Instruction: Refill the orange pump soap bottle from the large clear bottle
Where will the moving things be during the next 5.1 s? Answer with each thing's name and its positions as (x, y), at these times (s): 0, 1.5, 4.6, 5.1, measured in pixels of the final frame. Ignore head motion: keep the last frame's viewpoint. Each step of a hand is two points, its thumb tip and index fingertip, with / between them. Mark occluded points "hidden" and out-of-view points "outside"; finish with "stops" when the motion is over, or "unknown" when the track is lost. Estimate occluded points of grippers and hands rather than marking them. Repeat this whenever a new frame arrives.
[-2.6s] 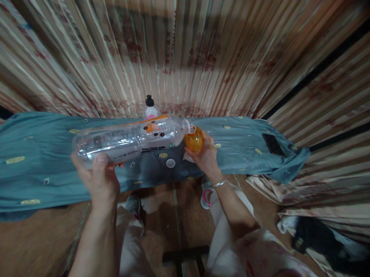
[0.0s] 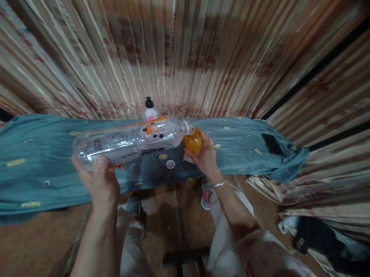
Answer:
large clear plastic bottle with orange label: (132, 142) (134, 143) (138, 138) (136, 138)
left hand: (110, 157)/(96, 143) (112, 157)/(94, 141) (119, 150)/(98, 126) (120, 150)/(93, 124)

